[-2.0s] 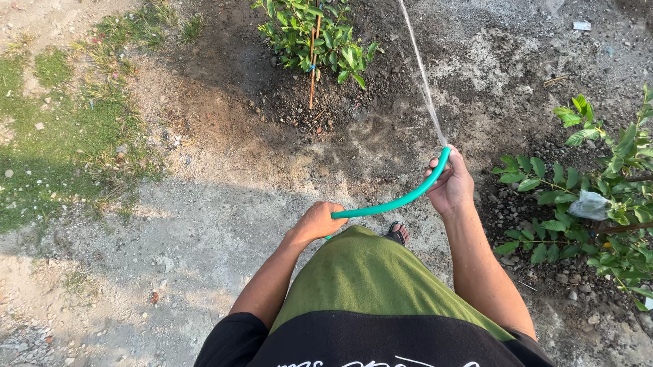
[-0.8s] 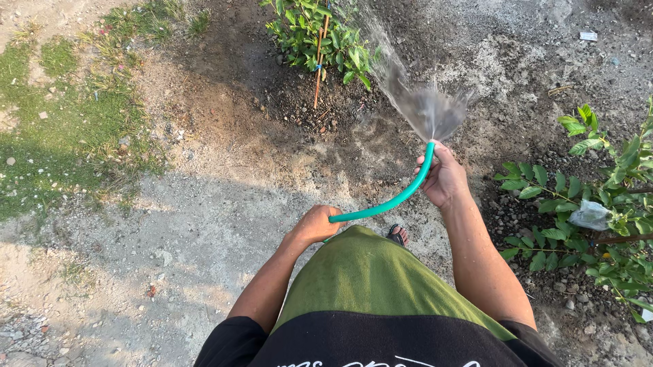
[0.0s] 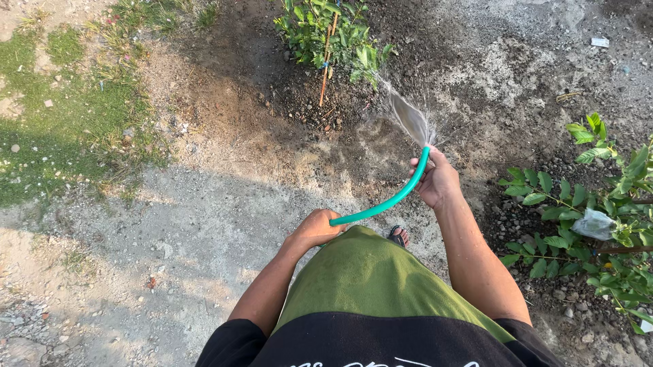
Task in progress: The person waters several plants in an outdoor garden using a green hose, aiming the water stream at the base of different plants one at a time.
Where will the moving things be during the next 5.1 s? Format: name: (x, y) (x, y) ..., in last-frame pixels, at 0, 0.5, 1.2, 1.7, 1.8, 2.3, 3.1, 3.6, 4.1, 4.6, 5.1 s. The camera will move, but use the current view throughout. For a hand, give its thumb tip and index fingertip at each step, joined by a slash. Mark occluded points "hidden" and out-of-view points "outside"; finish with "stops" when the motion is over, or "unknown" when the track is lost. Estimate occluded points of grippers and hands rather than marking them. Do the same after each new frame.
green garden hose: (394, 201) (388, 199) (392, 207) (393, 206) (391, 210) (398, 203) (398, 206) (397, 213) (397, 213) stops
right hand: (432, 150)/(424, 146) (420, 142)/(414, 141) (422, 151)/(413, 148) (425, 146)/(415, 142) (422, 149)/(412, 145) (440, 150)/(431, 145) (440, 155)/(432, 152) (434, 162)/(425, 163) (436, 166)/(426, 166) (440, 169)/(432, 172) (443, 180)/(435, 179)

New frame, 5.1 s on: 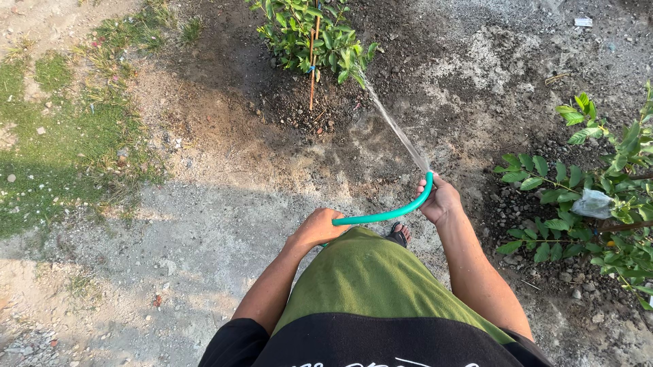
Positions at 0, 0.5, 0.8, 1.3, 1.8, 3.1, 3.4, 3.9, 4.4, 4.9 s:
green garden hose: (396, 213) (397, 214) (390, 218) (386, 220) (396, 215) (394, 217) (394, 214) (395, 209) (388, 202) (382, 197)
right hand: (435, 174)/(427, 172) (440, 178)/(433, 178) (425, 187)/(419, 189) (419, 190)/(411, 191) (434, 168)/(427, 168) (425, 152)/(417, 152) (426, 157)/(417, 156) (434, 166)/(425, 165) (419, 150)/(412, 149) (412, 141)/(403, 141)

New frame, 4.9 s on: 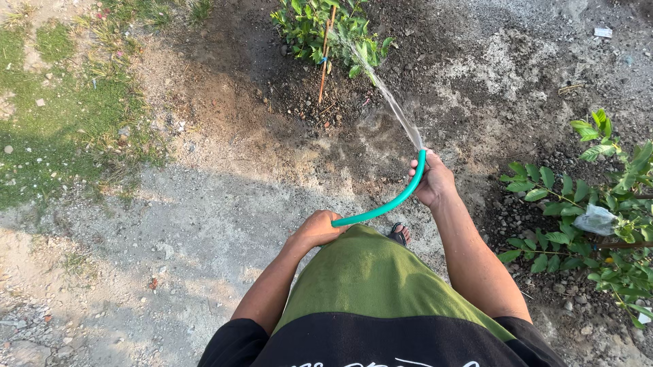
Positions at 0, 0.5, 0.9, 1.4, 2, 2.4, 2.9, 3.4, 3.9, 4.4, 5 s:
green garden hose: (394, 204) (393, 202) (396, 202) (398, 203) (401, 209) (404, 211) (403, 211) (395, 220) (432, 235) (479, 291) (491, 366)
left hand: (350, 227)/(342, 233) (349, 225)/(339, 233) (351, 225)/(342, 232) (352, 226)/(342, 235) (353, 228)/(344, 234) (354, 230)/(346, 236) (354, 231)/(348, 233) (351, 236)/(337, 241) (377, 230)/(368, 230) (423, 255)/(424, 252) (466, 324)/(455, 317)
right hand: (429, 150)/(420, 149) (430, 149)/(420, 149) (433, 150)/(425, 150) (436, 153)/(427, 152) (443, 165)/(433, 164) (446, 170)/(438, 169) (446, 168)/(437, 169) (422, 169)/(414, 172) (488, 220)/(476, 218) (550, 303)/(547, 294) outside

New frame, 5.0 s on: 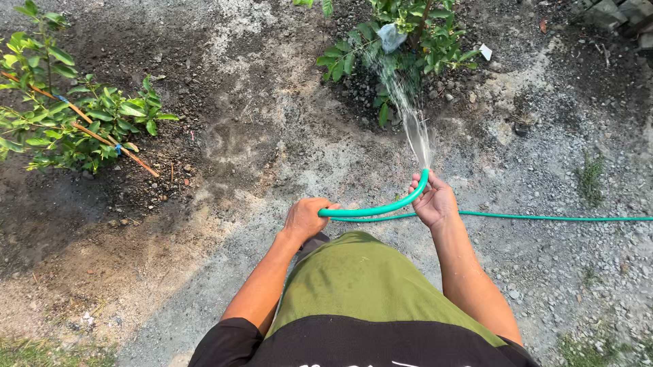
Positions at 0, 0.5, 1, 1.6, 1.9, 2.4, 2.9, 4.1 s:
green garden hose: (386, 209) (403, 222) (395, 230) (387, 232) (384, 230) (375, 231) (389, 225) (414, 239)
left hand: (337, 209)/(330, 213) (325, 199)/(318, 203) (336, 193)/(333, 196) (322, 198)/(319, 200) (314, 198)/(312, 199) (304, 201)/(303, 204) (314, 199)/(312, 202) (356, 202)/(350, 207)
right hand: (432, 172)/(427, 172) (474, 187)/(467, 184) (454, 198)/(446, 197) (451, 190)/(444, 188) (449, 175)/(440, 176) (438, 169)/(431, 165) (457, 172)/(451, 167) (490, 218)/(481, 217)

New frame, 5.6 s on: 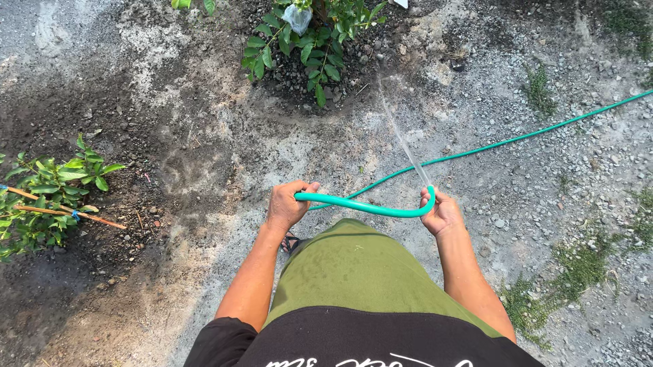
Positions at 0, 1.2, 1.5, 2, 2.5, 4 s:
green garden hose: (374, 209) (328, 209) (315, 203) (297, 207) (298, 211) (418, 164)
left hand: (317, 185)/(310, 194) (271, 179)/(266, 189) (252, 181)/(246, 192) (229, 181)/(223, 189) (240, 171)/(231, 180) (357, 131)/(348, 140)
right hand: (436, 187)/(430, 188) (382, 184)/(379, 187) (375, 179)/(371, 182) (358, 160)/(351, 167) (366, 174)/(361, 178) (461, 110)/(455, 114)

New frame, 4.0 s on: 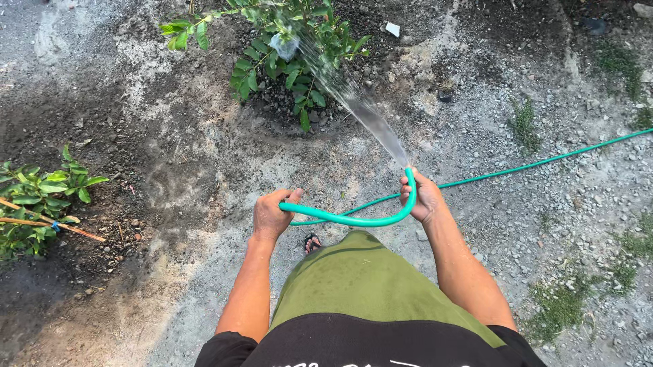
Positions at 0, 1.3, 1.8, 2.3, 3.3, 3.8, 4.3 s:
green garden hose: (364, 223) (464, 180) (605, 133) (621, 109) outside outside outside
left hand: (300, 192)/(293, 199) (375, 135)/(359, 144) (511, 79)/(493, 88) (542, 46)/(523, 57) outside outside outside
right hand: (415, 168)/(409, 171) (577, 135)/(577, 124) outside outside outside outside outside

